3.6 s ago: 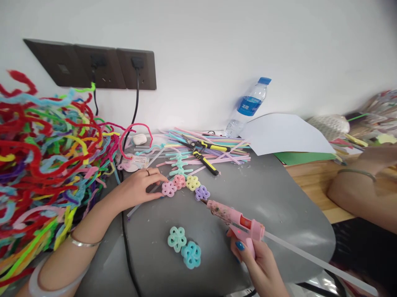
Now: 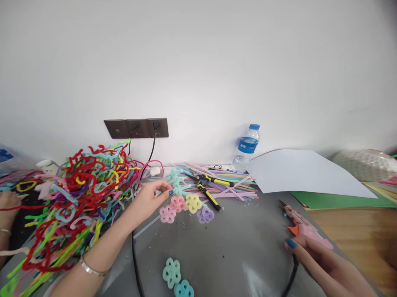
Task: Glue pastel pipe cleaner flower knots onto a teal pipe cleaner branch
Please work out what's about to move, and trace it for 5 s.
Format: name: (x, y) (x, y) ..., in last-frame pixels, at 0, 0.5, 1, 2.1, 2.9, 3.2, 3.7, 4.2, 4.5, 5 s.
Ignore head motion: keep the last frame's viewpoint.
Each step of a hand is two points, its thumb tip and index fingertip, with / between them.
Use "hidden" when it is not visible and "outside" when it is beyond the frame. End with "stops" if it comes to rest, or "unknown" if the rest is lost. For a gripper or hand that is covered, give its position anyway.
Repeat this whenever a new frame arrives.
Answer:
teal branch with pastel flowers: (181, 200) (180, 223) (187, 219) (186, 221) (185, 222) (186, 222) (181, 223) (181, 223) (178, 222) (177, 222)
left hand: (170, 191)/(171, 193) (168, 209)/(170, 213) (181, 229)/(188, 230) (174, 220)/(184, 222) (175, 219)/(185, 216) (175, 221)/(186, 219) (163, 238)/(166, 236) (162, 233)/(164, 237) stops
right hand: (286, 248)/(295, 254) (210, 246)/(205, 233) (209, 236)/(201, 229) (205, 236)/(202, 245) (201, 237)/(193, 235) (203, 243)/(193, 234) (205, 243)/(194, 234) (202, 238)/(193, 233) (184, 226)/(177, 228) (180, 226)/(176, 229)

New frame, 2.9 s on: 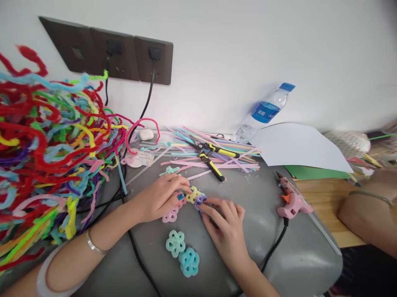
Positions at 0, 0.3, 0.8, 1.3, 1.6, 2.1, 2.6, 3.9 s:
teal branch with pastel flowers: (187, 194) (187, 194) (182, 195) (182, 195) (178, 194) (176, 194) (175, 194) (187, 199)
left hand: (180, 194)/(191, 190) (179, 195)/(191, 193) (164, 213)/(168, 212) (162, 208)/(165, 212) (162, 207)/(163, 210) (161, 208)/(165, 209) (162, 209)/(167, 208) (193, 190)/(196, 195)
right hand: (207, 209)/(198, 208) (208, 215)/(198, 207) (210, 215)/(199, 207) (210, 211)/(200, 208) (189, 201)/(180, 203) (184, 201)/(178, 202) (183, 202)/(178, 202) (207, 208)/(200, 207)

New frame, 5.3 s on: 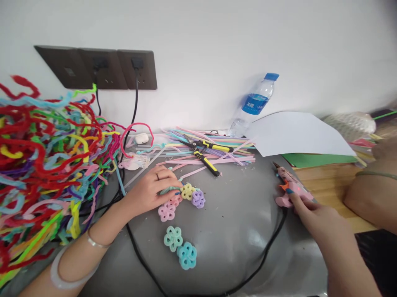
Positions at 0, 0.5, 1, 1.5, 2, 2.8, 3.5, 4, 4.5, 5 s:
pink hot glue gun: (293, 189) (330, 195) (240, 208) (216, 222) (214, 223) (221, 222) (286, 200) (294, 193) stops
left hand: (175, 187)/(181, 190) (152, 216)/(156, 216) (163, 203)/(167, 207) (164, 204)/(166, 206) (163, 203)/(166, 207) (162, 203)/(166, 207) (154, 203)/(158, 205) (162, 240)/(171, 239) (163, 233)/(172, 238) (161, 233)/(168, 240)
right hand: (284, 196)/(291, 210) (308, 205)/(303, 207) (242, 217)/(229, 233) (210, 236)/(224, 263) (210, 237)/(225, 263) (214, 234)/(229, 262) (288, 192)/(276, 208) (293, 190)/(285, 201) (292, 211)/(311, 223) (198, 255)/(191, 255)

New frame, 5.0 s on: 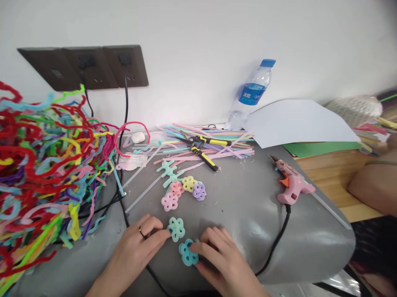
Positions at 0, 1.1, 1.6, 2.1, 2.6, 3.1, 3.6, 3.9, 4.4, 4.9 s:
mint green pipe cleaner flower: (176, 229) (179, 216) (178, 212) stops
turquoise blue pipe cleaner flower: (189, 252) (229, 199) stops
left hand: (160, 231)/(167, 237) (164, 219)/(170, 227) (171, 218)/(173, 233) (165, 216)/(167, 222) (158, 203)/(162, 203) (162, 205)/(164, 207) (161, 205)/(164, 207) (161, 205)/(165, 208) (158, 205)/(164, 206) (154, 206)/(161, 207)
right hand: (198, 251)/(191, 250) (227, 203)/(225, 196) (185, 217)/(181, 219) (181, 213)/(178, 213) stops

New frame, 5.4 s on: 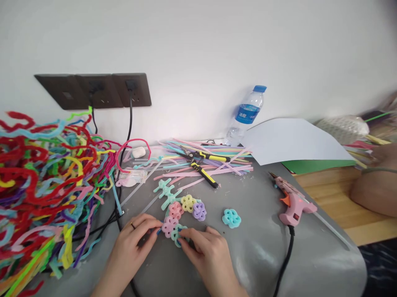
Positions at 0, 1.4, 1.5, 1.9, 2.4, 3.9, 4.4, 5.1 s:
left hand: (155, 227)/(162, 227) (155, 226)/(162, 228) (155, 226)/(162, 228) (155, 226)/(162, 227) (158, 233)/(168, 241) (156, 227)/(164, 224) stops

